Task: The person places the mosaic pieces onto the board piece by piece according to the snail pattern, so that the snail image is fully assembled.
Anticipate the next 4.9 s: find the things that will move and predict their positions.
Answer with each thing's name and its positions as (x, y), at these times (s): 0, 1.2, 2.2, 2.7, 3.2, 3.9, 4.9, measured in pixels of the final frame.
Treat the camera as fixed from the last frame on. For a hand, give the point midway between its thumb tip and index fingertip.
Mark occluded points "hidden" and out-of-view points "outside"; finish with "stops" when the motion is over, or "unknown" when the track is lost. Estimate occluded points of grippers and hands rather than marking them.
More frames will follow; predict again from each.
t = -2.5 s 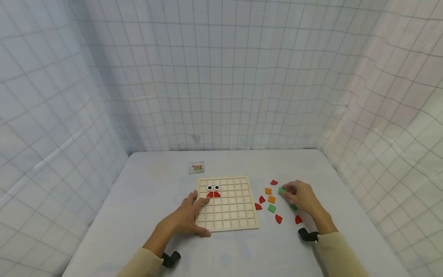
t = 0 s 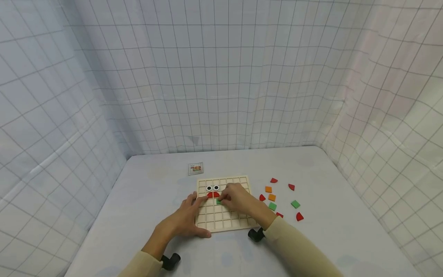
right hand: (213, 202) (211, 202) (236, 196) (251, 197) (252, 199) (253, 198) (248, 197)

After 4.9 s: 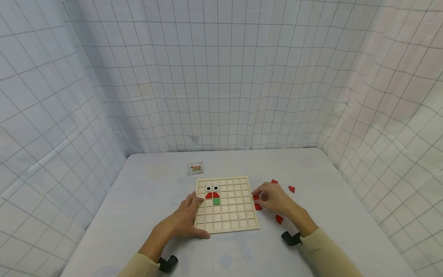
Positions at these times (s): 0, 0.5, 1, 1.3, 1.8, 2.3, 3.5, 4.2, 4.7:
red quarter-circle tile: (256, 198) (242, 203) (229, 208) (224, 210) (218, 209) stops
right hand: (248, 198) (234, 206) (221, 210) (215, 212) (210, 213) (209, 213) (209, 210) (230, 206) (255, 207)

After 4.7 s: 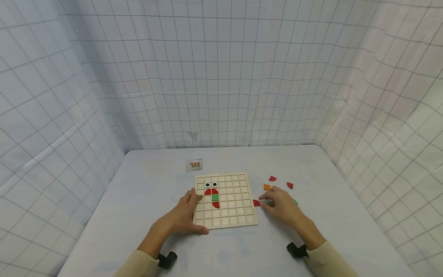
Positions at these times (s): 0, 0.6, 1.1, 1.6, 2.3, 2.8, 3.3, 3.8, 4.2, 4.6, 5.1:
green square tile: (270, 203) (272, 204) (272, 203) (271, 205) (269, 203) (255, 202) (238, 207) (228, 207) (226, 207) stops
right hand: (254, 204) (260, 206) (263, 205) (262, 208) (261, 205) (248, 203) (232, 207) (222, 208) (219, 208) stops

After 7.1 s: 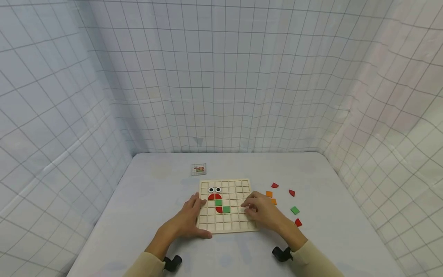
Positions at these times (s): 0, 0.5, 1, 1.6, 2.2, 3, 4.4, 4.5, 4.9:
green square tile: (295, 210) (295, 210) (295, 210) (293, 209) (291, 207) (271, 205) (236, 210) stops
right hand: (237, 209) (261, 208) (279, 206) (283, 210) (281, 208) (261, 206) (229, 210) stops

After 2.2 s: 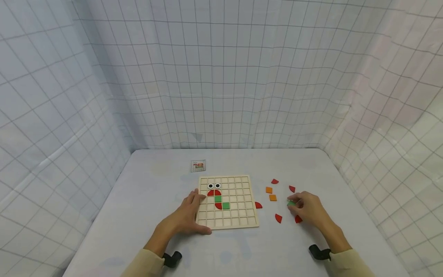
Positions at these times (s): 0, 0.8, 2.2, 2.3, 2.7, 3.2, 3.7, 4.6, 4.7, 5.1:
green square tile: (291, 204) (271, 201) (236, 206) stops
right hand: (281, 205) (261, 202) (229, 207) (229, 207) (228, 207) (228, 208) (226, 207) (227, 208) (228, 206) (240, 203)

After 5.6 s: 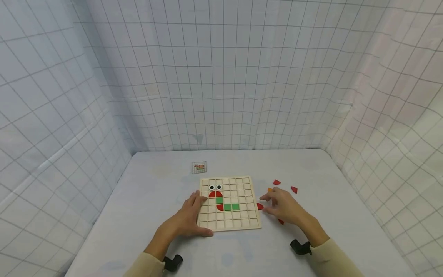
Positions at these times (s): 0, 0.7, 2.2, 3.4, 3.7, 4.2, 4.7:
red quarter-circle tile: (260, 207) (260, 206) (259, 201) (243, 206) stops
right hand: (255, 206) (252, 207) (251, 201) (235, 205) stops

